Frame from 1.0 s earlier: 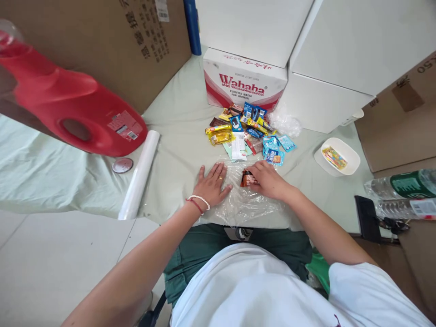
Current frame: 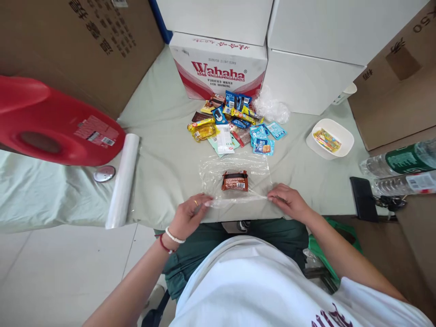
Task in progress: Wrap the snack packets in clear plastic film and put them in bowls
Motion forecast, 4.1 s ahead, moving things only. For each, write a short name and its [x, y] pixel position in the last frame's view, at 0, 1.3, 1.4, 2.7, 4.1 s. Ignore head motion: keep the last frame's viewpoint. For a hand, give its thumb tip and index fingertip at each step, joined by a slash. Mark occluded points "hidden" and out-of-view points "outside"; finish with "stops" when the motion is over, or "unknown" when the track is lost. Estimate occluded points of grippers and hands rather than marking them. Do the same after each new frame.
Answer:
brown snack packets: [235, 182] [233, 188] [233, 189] [222, 192] [228, 191]
clear plastic film sheet: [235, 182] [234, 188] [235, 189] [219, 183] [233, 196]
left hand: [208, 203]/[213, 202] [225, 193]/[229, 184] [229, 190]/[231, 182] [197, 165]/[202, 167] [229, 201]/[233, 192]
right hand: [269, 198]/[265, 199] [227, 177]/[229, 182] [228, 177]/[231, 183] [225, 197]/[215, 185] [245, 203]/[246, 204]

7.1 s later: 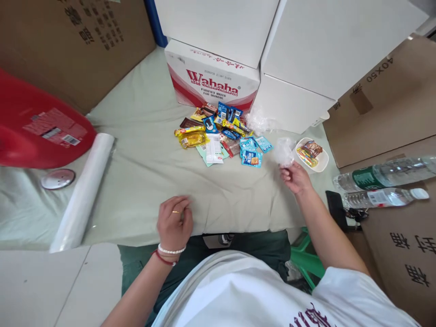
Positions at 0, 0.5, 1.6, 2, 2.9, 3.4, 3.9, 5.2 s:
clear plastic film sheet: [284, 153] [243, 208] [242, 222] [234, 208] [229, 200] [225, 199] [222, 202] [222, 202]
left hand: [191, 207]/[196, 202] [239, 201]/[232, 199] [245, 214]/[243, 215] [220, 192]/[232, 191] [200, 182]/[191, 167] [198, 197]/[199, 184] [200, 203]/[202, 187] [199, 203]/[201, 186]
right hand: [282, 164]/[285, 163] [251, 197]/[242, 197] [243, 183]/[244, 187] [251, 191]/[241, 188] [250, 181]/[252, 175] [245, 187]/[244, 184] [256, 144]/[261, 133] unknown

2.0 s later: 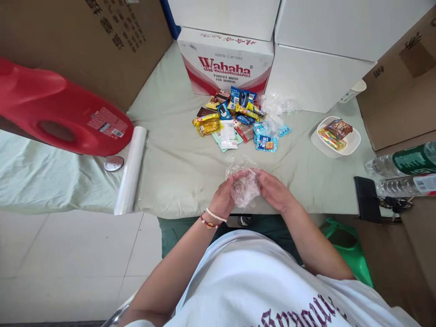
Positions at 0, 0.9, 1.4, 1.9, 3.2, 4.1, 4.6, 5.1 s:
clear plastic film sheet: [244, 186] [240, 180] [239, 181] [235, 183] stops
yellow snack bars: [248, 112] [248, 112] [248, 112] [248, 112] hidden [235, 171] [227, 176] [230, 179]
left hand: [232, 172]/[244, 173] [214, 164]/[207, 151] [215, 179]/[215, 167] [217, 185]/[218, 171] [216, 185]/[218, 170] [217, 186]/[215, 168] [218, 187]/[214, 168] [215, 186]/[213, 170]
right hand: [262, 171]/[254, 170] [263, 164]/[266, 158] [259, 171]/[259, 169] [271, 127]/[277, 115] unknown

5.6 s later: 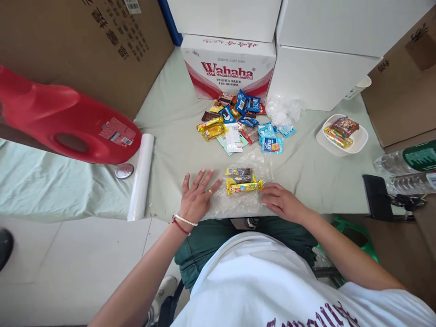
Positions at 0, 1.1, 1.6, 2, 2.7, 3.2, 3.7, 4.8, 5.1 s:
clear plastic film sheet: [243, 186] [240, 175] [243, 177] [245, 170] [243, 171] [241, 176] [246, 176] [252, 181] [232, 175]
yellow snack bars: [243, 181] [243, 181] [243, 181] [241, 178] [241, 178] [232, 177] [245, 176] [247, 180] [233, 177]
left hand: [208, 191]/[219, 179] [218, 190]/[227, 173] [220, 183]/[223, 183] [225, 182]/[234, 179] [226, 165]/[217, 147] [215, 164]/[215, 165] [240, 184]/[244, 176] [244, 190]/[251, 180] [242, 191]/[248, 186]
right hand: [266, 206]/[259, 204] [255, 170]/[259, 175] [250, 166]/[238, 158] [233, 147]/[231, 147] [229, 142]/[234, 150] [232, 188]/[225, 177] [248, 182]/[243, 180] [264, 178]/[263, 175] [240, 167]/[238, 169]

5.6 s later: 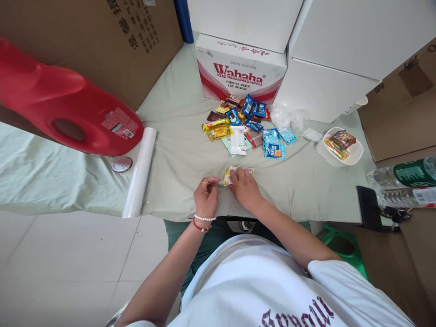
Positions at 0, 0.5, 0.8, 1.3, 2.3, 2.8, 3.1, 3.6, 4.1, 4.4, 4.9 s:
clear plastic film sheet: [235, 175] [240, 181] [244, 181] [249, 178] [338, 145] [339, 147] stops
yellow snack bars: [236, 175] [239, 182] [243, 182] [248, 178] [337, 145] [338, 147] stops
clear plastic film sheet: [312, 135] [312, 135] [312, 135] [312, 135] [312, 135] [312, 135] [305, 129] [265, 188] [257, 197] [261, 196] [255, 199]
left hand: [214, 187]/[217, 181] [234, 184]/[232, 179] [235, 180]/[235, 178] [236, 185]/[238, 179] [219, 191]/[216, 185] [226, 193]/[229, 191] [227, 192]/[228, 191] [266, 191]/[257, 185] [241, 186]/[237, 189] [238, 183]/[228, 189] [241, 199]/[233, 185]
right hand: [229, 185]/[229, 173] [245, 182]/[238, 179] [242, 191]/[236, 180] [241, 194]/[233, 181] [338, 143]/[334, 143] [323, 129]/[315, 126] [312, 124]/[307, 127] [276, 173]/[270, 179] [272, 180]/[266, 184] [275, 181]/[271, 184] [244, 195]/[238, 188]

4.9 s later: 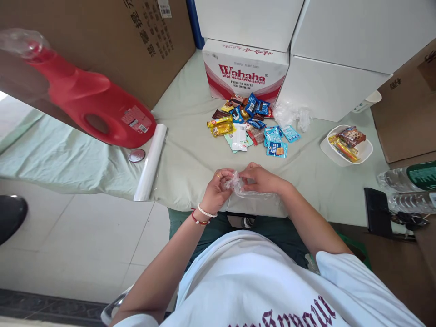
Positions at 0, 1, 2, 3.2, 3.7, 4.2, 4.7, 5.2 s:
clear plastic film sheet: [249, 191] [251, 183] [239, 183] [239, 183] [239, 183] [239, 183] [235, 173] [234, 167]
white and green sachets: [238, 137] [238, 137] [238, 136] [239, 179] [237, 181] [242, 178] stops
left hand: [237, 191]/[230, 177] [242, 189]/[243, 173] [231, 191]/[232, 175] [233, 194]/[231, 173] [210, 187]/[211, 165] [205, 197]/[218, 184] [213, 179]/[216, 186] [214, 173]/[204, 163]
right hand: [241, 189]/[236, 182] [280, 165]/[278, 168] [239, 140]/[248, 133] [245, 190]/[237, 174] [249, 188]/[237, 178] [261, 210]/[256, 193] [256, 171]/[255, 174] [238, 163]/[235, 151]

